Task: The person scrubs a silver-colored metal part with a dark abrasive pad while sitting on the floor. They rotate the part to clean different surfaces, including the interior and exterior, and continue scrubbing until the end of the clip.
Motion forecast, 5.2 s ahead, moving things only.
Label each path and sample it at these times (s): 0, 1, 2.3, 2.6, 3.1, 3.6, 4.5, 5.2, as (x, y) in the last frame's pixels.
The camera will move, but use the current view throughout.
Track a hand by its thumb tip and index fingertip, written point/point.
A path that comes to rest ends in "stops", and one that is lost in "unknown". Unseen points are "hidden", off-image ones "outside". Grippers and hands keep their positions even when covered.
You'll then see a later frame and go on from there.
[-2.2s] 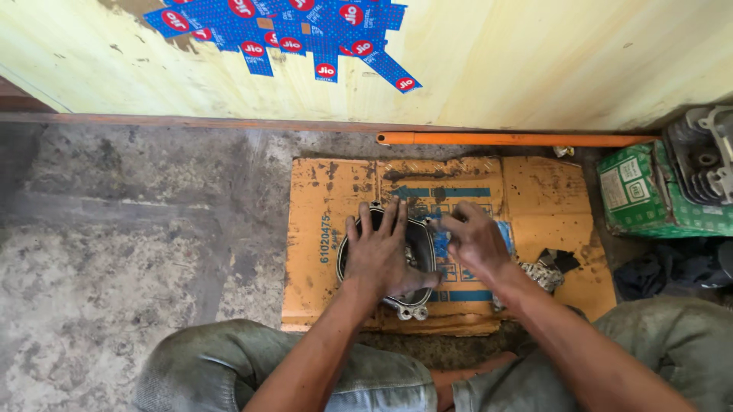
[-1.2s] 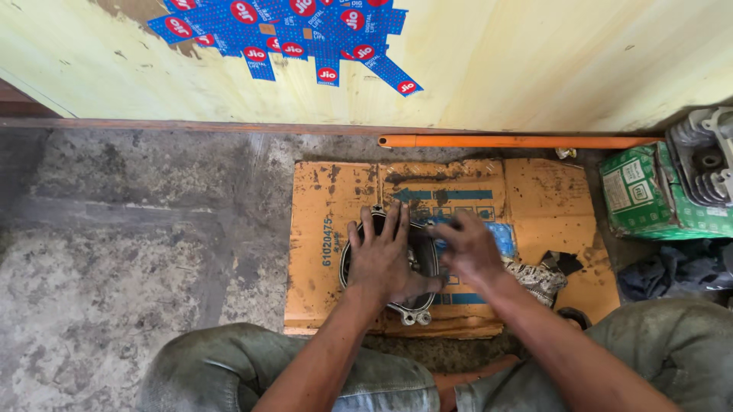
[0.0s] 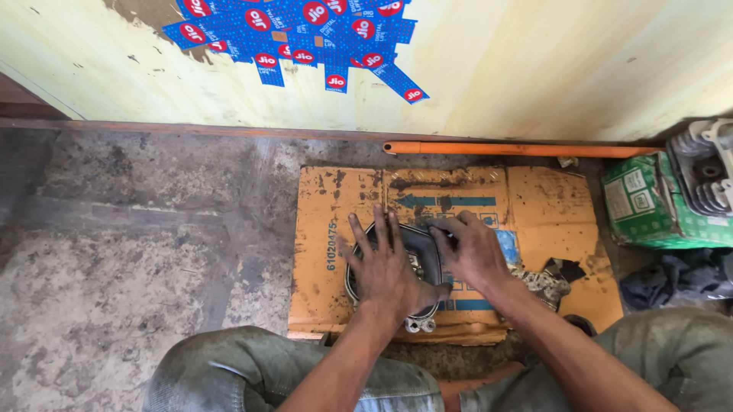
dark abrasive pad: (442, 233) (443, 241) (462, 252) (437, 233) (440, 230) (430, 224) (469, 236) (478, 254)
right hand: (436, 233)/(433, 223) (455, 246)/(454, 245) (469, 258)/(459, 253) (435, 232)/(431, 226) (429, 230)/(436, 227) (426, 226)/(431, 226) (458, 235)/(460, 234) (465, 248)/(474, 242)

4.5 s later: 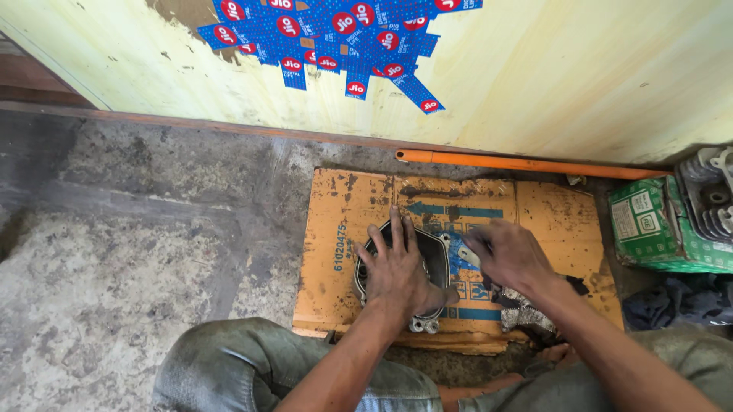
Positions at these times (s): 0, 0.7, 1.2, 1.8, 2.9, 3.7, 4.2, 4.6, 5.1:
dark abrasive pad: (478, 243) (485, 261) (452, 228) (430, 222) (428, 215) (475, 220) (434, 214) (424, 199) (415, 202)
left hand: (457, 304)/(399, 220) (453, 301)/(400, 217) (450, 305)/(395, 206) (445, 297)/(399, 205) (446, 291)/(401, 207) (443, 296)/(392, 206) (448, 295)/(399, 207) (444, 295)/(397, 208) (439, 292)/(397, 207)
right hand: (467, 241)/(469, 240) (472, 254)/(482, 249) (440, 228)/(439, 219) (427, 220)/(424, 215) (421, 211)/(420, 209) (461, 224)/(468, 229) (428, 203)/(428, 206) (426, 197)/(425, 195) (417, 198)/(415, 196)

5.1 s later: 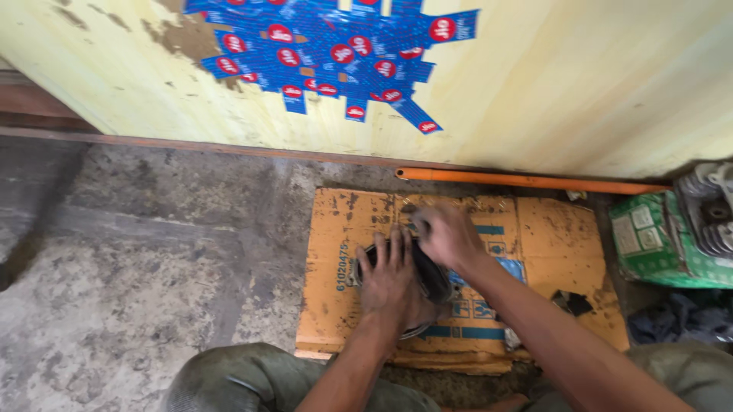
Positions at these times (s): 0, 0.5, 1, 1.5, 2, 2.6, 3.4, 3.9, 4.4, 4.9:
silver metal engine cover: (402, 284) (407, 284) (406, 283) (402, 284) (402, 285) (405, 284) (415, 258) (414, 260) (417, 259) (408, 257)
dark abrasive pad: (419, 224) (448, 243) (437, 247) (427, 242) (425, 243) (443, 251) (458, 219) hidden hidden hidden
left hand: (445, 315)/(402, 231) (454, 318)/(403, 230) (453, 317)/(403, 229) (452, 316)/(402, 232) (450, 314)/(403, 231) (455, 316)/(400, 228) (409, 247)/(411, 205) (423, 250)/(404, 211) (418, 237)/(408, 210) (411, 236)/(370, 202)
right hand: (422, 221)/(419, 218) (438, 240)/(440, 237) (434, 246)/(437, 244) (429, 241)/(423, 237) (423, 237)/(428, 237) (443, 255)/(439, 245) (464, 229)/(461, 212) (420, 271)/(433, 209) (407, 298)/(428, 208) (408, 283)/(434, 210)

